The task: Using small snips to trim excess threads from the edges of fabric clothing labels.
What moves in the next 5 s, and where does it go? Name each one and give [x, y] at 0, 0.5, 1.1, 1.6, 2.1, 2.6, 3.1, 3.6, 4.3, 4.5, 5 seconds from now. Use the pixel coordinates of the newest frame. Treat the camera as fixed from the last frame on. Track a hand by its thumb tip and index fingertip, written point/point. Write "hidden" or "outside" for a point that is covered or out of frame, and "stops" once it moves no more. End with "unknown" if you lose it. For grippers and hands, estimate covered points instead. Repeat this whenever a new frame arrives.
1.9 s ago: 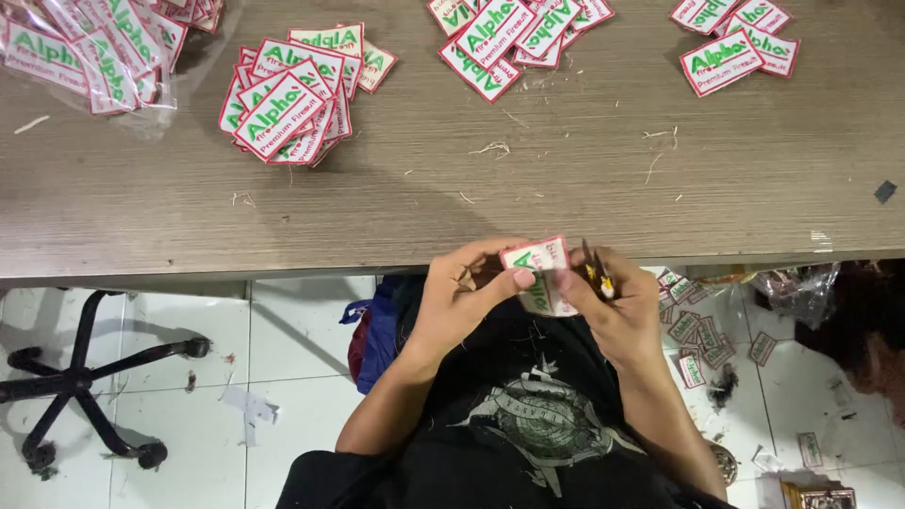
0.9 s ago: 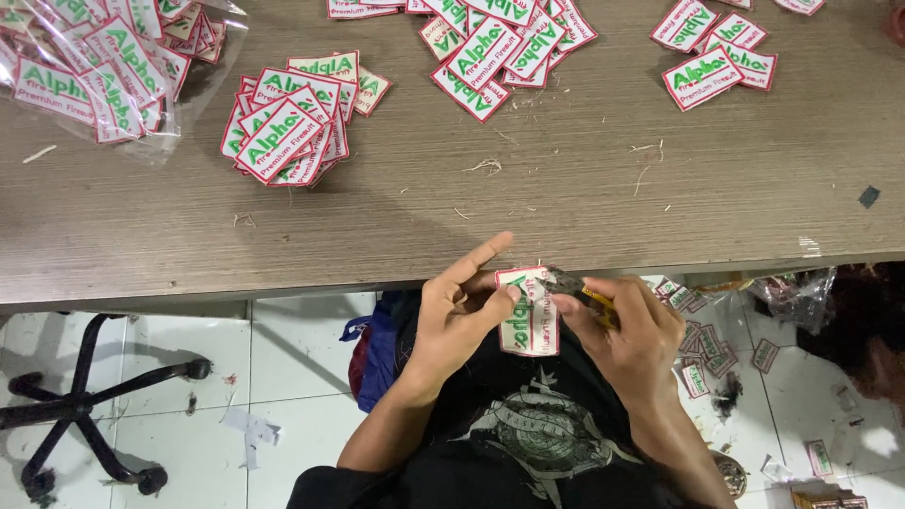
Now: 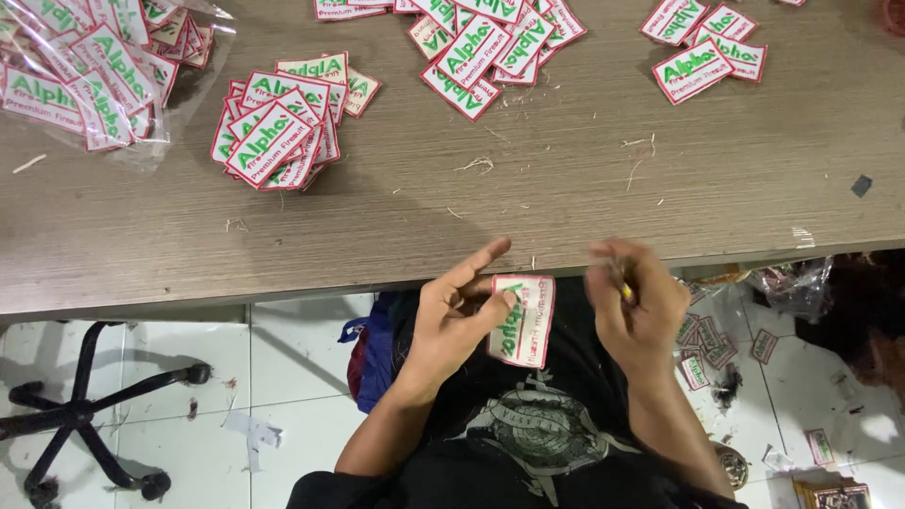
yellow-handled thread snips: [621, 280] [570, 295] [566, 287] [579, 299] [595, 288] [581, 291] [575, 273] [577, 294] stops
red-bordered Alpha fabric label: [520, 321] [512, 319] [511, 322] [522, 281] [523, 279] [519, 273] [511, 320] [511, 337] [510, 345] stops
left hand: [507, 296]/[503, 238] [499, 297]/[496, 244] [502, 301]/[499, 247] [527, 317]/[529, 316] [537, 316]/[534, 296] [494, 261]/[491, 248] [500, 285]/[502, 281] [509, 297]/[513, 295] [513, 300]/[515, 300] stops
right hand: [604, 261]/[595, 254] [558, 299]/[576, 294] [562, 295]/[578, 286] [585, 306]/[562, 282] [562, 287]/[587, 269] [553, 284]/[565, 265] [581, 261]/[557, 266] [556, 300]/[554, 299] [551, 300]/[552, 304] [551, 299]/[550, 304] [549, 297]/[539, 299]

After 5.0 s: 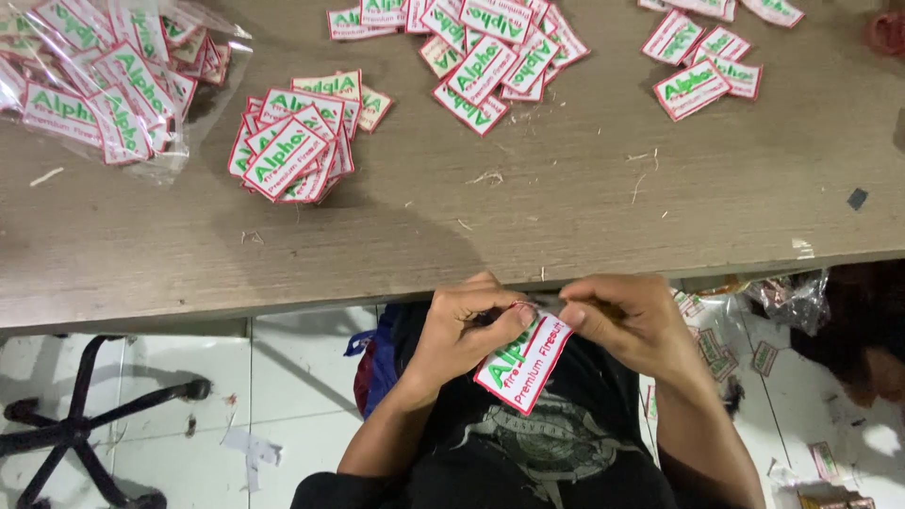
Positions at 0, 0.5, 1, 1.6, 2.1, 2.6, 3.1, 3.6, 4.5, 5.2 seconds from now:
yellow-handled thread snips: [591, 304] [561, 269] [559, 210] [529, 239] [556, 246] [552, 282] [570, 292] [575, 294] [580, 291] [569, 284]
red-bordered Alpha fabric label: [522, 359] [513, 306] [467, 163] stops
red-bordered Alpha fabric label: [286, 158] [286, 158] [286, 158] [281, 157] [404, 236] [496, 305] [502, 312] [507, 313] [522, 324] [515, 308]
left hand: [534, 313]/[533, 311] [507, 271]/[508, 257] [444, 238]/[442, 208] [287, 174]/[256, 158] [409, 248]/[403, 257] [503, 287]/[492, 309] [511, 289]/[499, 317] [513, 291]/[510, 313] [530, 302]/[526, 325] [497, 300]/[508, 269]
right hand: [566, 304]/[555, 306] [540, 269]/[541, 283] [530, 207]/[533, 249] [512, 244]/[516, 231] [524, 240]/[527, 243] [564, 281]/[537, 285] [546, 285]/[546, 303] [546, 284]/[551, 305] [553, 277]/[559, 306] [547, 281]/[548, 290]

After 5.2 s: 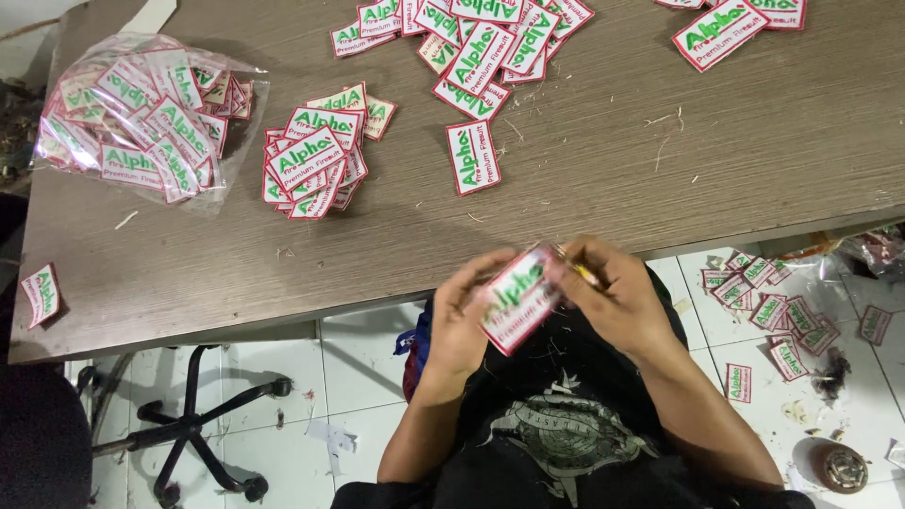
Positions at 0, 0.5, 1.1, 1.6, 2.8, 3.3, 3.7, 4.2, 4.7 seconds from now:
yellow-handled thread snips: [577, 269] [566, 259] [564, 267] [558, 287] [566, 287] [563, 290] [565, 292] [575, 285] [582, 286]
red-bordered Alpha fabric label: [522, 298] [463, 281] [454, 286] [459, 286] [462, 289] [464, 289] [468, 291] [518, 311] [505, 301]
left hand: [501, 292]/[511, 260] [517, 275]/[503, 296] [523, 287]/[516, 299] [514, 293]/[506, 302] [531, 294]/[515, 295] [532, 293]/[514, 299] [533, 294]/[518, 307] [571, 346]/[552, 343] [521, 290]/[515, 296]
right hand: [553, 268]/[555, 277] [523, 280]/[531, 252] [550, 266]/[554, 281] [538, 285]/[554, 284] [546, 281]/[560, 285] [539, 285]/[557, 286] [541, 280]/[551, 296] [542, 302]/[549, 280] [552, 286]/[558, 307]

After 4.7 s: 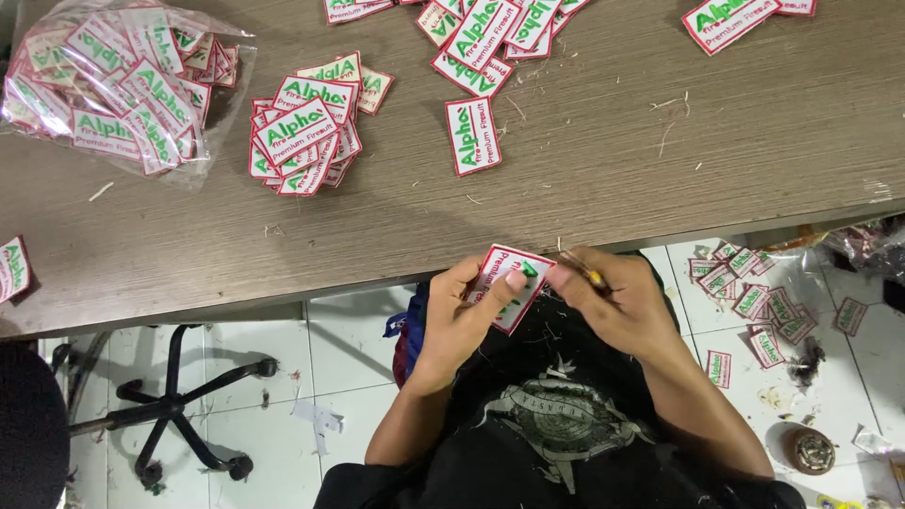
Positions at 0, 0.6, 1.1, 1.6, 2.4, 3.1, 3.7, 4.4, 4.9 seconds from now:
right hand: [555, 272]/[560, 294] [576, 268]/[578, 298] [573, 266]/[579, 298] [576, 263]/[582, 299] [574, 263]/[582, 299] [581, 260]/[594, 299] [585, 265]/[596, 307] [571, 267]/[580, 297] [567, 265]/[578, 295]

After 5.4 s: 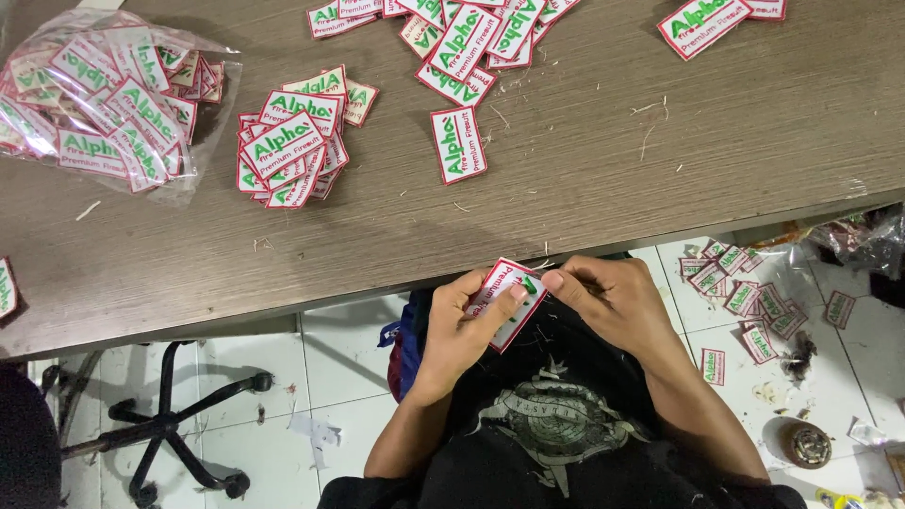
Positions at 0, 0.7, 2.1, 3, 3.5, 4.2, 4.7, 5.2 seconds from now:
left hand: [525, 289]/[519, 298] [530, 291]/[525, 296] [528, 288]/[534, 301] stops

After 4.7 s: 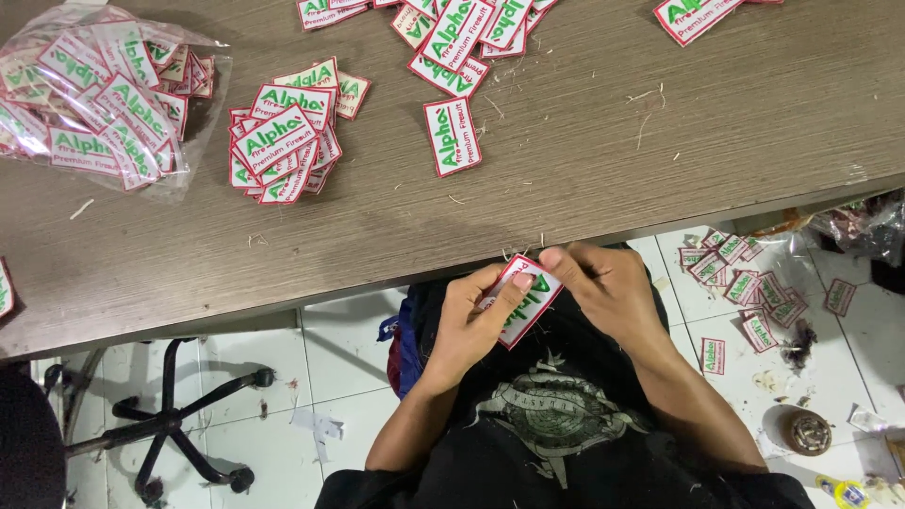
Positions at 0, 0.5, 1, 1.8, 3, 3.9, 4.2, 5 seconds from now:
yellow-handled thread snips: [573, 263] [571, 268] [569, 264] [607, 246] [549, 302] [569, 272] [560, 269] [565, 257]
red-bordered Alpha fabric label: [518, 300] [514, 300] [509, 298] [538, 258] [496, 297] [491, 293] [497, 299] [501, 284]
left hand: [527, 278]/[533, 292] [524, 279]/[532, 287] [518, 276]/[526, 283] [535, 288]/[534, 275] [486, 254]/[499, 233] [504, 275]/[506, 273] [505, 281]/[499, 302] [405, 221]/[423, 224]
right hand: [545, 251]/[569, 294] [543, 254]/[563, 296] [545, 263]/[580, 268] [575, 227]/[575, 249] [514, 306]/[524, 308] [557, 265]/[563, 293] [552, 268]/[551, 289] [542, 258]/[544, 276]

